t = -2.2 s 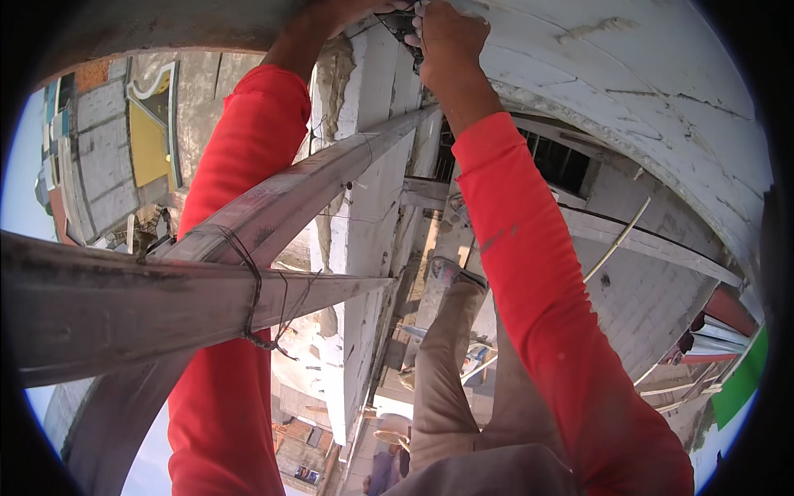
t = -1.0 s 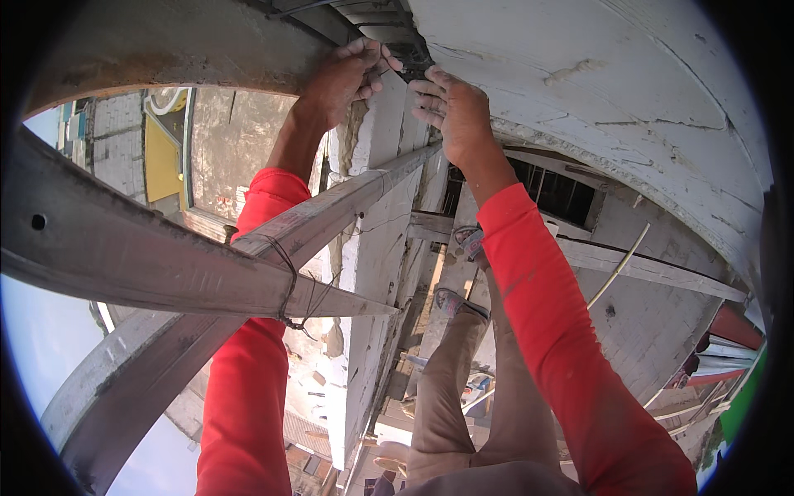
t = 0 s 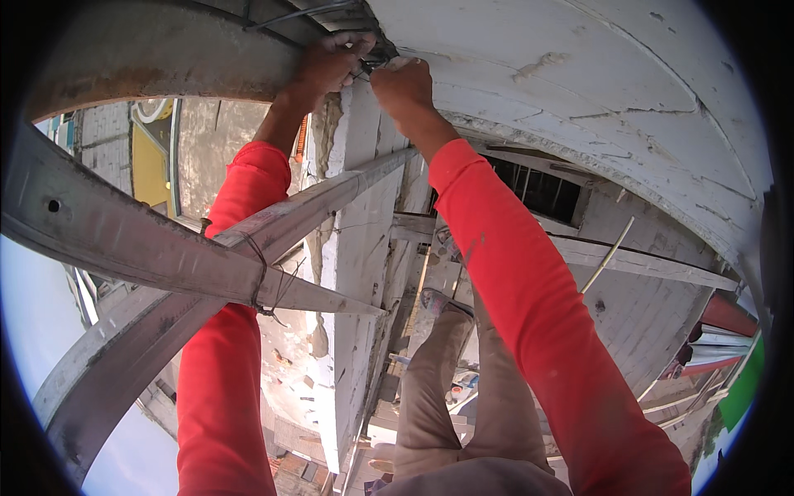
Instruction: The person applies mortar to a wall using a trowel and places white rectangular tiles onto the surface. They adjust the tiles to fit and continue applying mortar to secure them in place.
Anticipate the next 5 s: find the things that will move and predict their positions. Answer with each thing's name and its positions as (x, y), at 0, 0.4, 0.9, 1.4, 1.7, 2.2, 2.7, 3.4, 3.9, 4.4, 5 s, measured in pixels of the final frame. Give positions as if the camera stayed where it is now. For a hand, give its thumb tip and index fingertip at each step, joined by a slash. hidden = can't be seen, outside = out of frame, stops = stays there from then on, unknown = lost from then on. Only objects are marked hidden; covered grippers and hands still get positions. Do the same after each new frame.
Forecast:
thin tie wire: (371, 63) (363, 73) (411, 87) (417, 64) (410, 71) (426, 76) (424, 86) (406, 111) (409, 115) (415, 109) hidden
left hand: (364, 45)/(366, 55) (349, 64)/(344, 75) (331, 133)/(335, 132) (311, 95)/(307, 98) (308, 96)/(303, 103) (379, 49)/(369, 39) (370, 57)/(363, 53) (357, 69)/(357, 66) (377, 58)/(370, 57) (377, 52)/(363, 58) (371, 51)/(371, 55)
right hand: (378, 74)/(387, 79) (374, 73)/(389, 76) (406, 61)/(409, 75) (419, 73)/(434, 80) (415, 75)/(424, 92) (435, 83)/(430, 92) (430, 93)/(429, 102) (415, 118)/(407, 121) (418, 120)/(416, 113) (428, 113)/(422, 113) (384, 129)/(388, 126)

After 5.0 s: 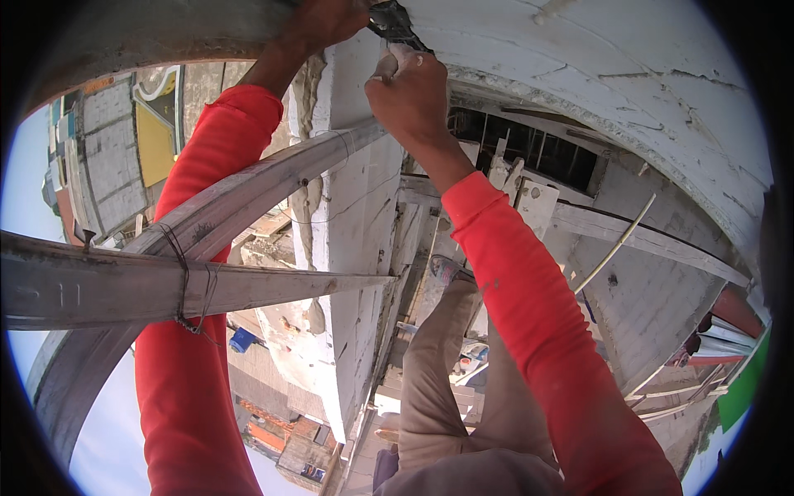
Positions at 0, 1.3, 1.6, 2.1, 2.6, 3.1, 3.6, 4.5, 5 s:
left hand: outside outside (363, 2)/outside outside outside/(375, 3) outside outside (364, 3)/outside outside
right hand: (377, 79)/(382, 75) (399, 50)/(389, 25) (386, 46)/(381, 42) (381, 54)/(377, 54) (375, 72)/(379, 55) (429, 160)/(445, 115) (438, 108)/(446, 74) outside outside

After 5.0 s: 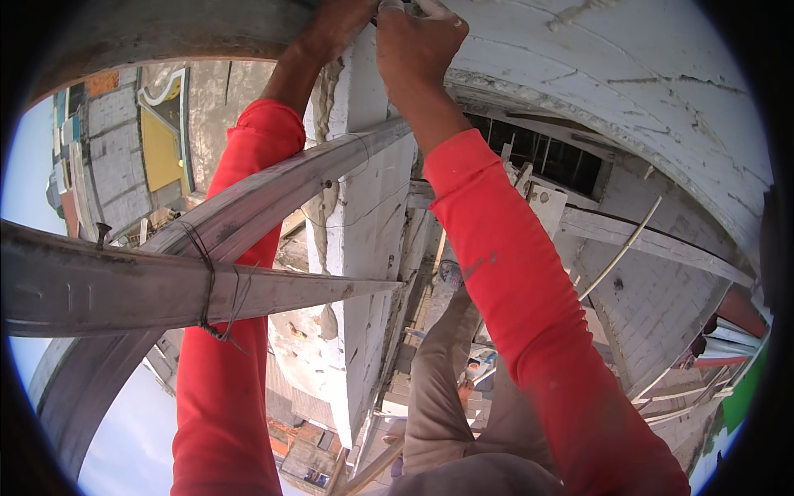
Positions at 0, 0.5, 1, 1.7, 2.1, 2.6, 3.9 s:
left hand: (385, 2)/outside outside outside outside outside (388, 1)/(393, 0) (172, 346)/(200, 319)
right hand: outside outside outside (388, 0)/outside (432, 59)/(435, 61) (424, 22)/(432, 20) (523, 163)/(515, 177)

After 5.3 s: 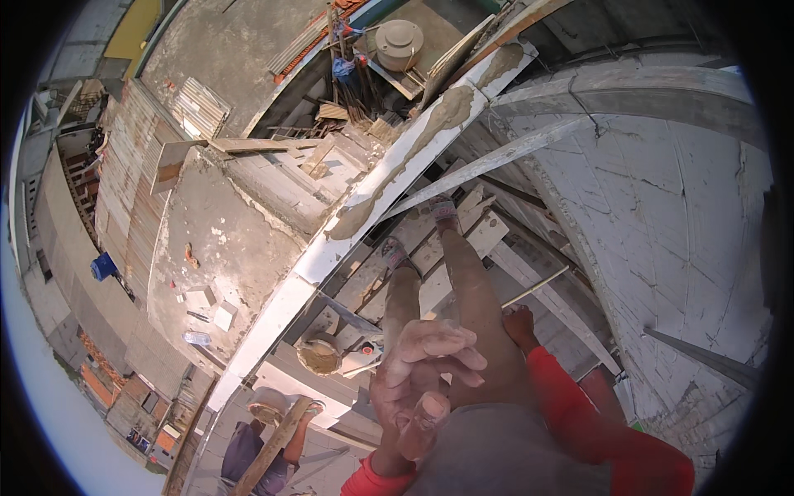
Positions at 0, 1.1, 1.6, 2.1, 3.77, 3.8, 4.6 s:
left hand: (430, 402)/(456, 348) (418, 380)/(420, 375) (428, 375)/(438, 371) (414, 352)/(419, 353) (433, 386)/(434, 380) (428, 385)/(428, 379) (353, 403)/(366, 402)
right hand: (504, 313)/(508, 310) (545, 13)/(529, 3) (524, 15)/(517, 8) outside/(285, 487) (411, 283)/(419, 284) (408, 288)/(416, 287) (282, 365)/(275, 352)

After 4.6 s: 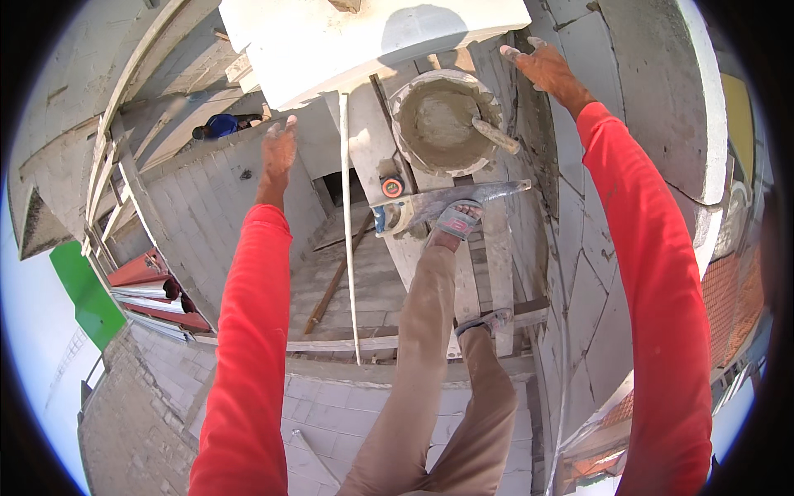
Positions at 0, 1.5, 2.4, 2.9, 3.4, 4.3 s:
white rectangular block: (385, 37) (389, 18) (439, 323) (584, 495) (612, 492) (574, 466)
left hand: (296, 118)/(279, 128) (369, 44)/outside (346, 435)/(326, 382) outside outside (568, 474)/(590, 468)
right hand: (504, 51)/(522, 50) (517, 123)/(532, 104) (507, 445)/(507, 443) (442, 430)/(438, 427) (380, 402)/(376, 399) (352, 401)/(348, 402)

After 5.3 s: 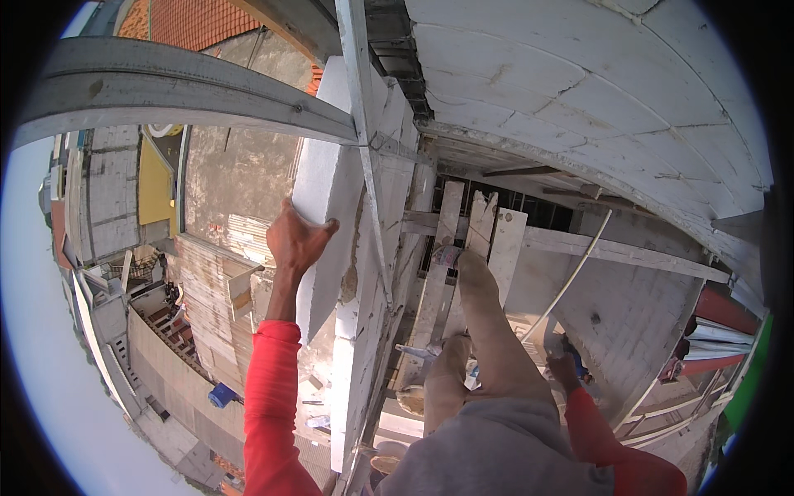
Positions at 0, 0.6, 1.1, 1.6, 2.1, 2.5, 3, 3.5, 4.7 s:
white rectangular block: (329, 192) (347, 181) (352, 177) (344, 209) (345, 211) (346, 205) (346, 219) (343, 201) (341, 188)
thin tie wire: hidden hidden hidden hidden hidden hidden (386, 183) (395, 191) (450, 92)
left hand: (333, 225)/(296, 211) (354, 197)/(318, 187) (359, 185)/(320, 177) (351, 263)/(317, 247) (352, 259)/(322, 249) (351, 259)/(319, 251) (331, 187)/(340, 186) (357, 171)/(329, 158) (318, 100)/(330, 92)
right hand: (548, 361)/(546, 367) (541, 362)/(540, 364) (539, 354)/(538, 360) (509, 250)/(504, 250) (453, 267)/(451, 265) (434, 237)/(431, 234) (380, 183)/(379, 180) (398, 197)/(394, 193) (461, 56)/(447, 50)

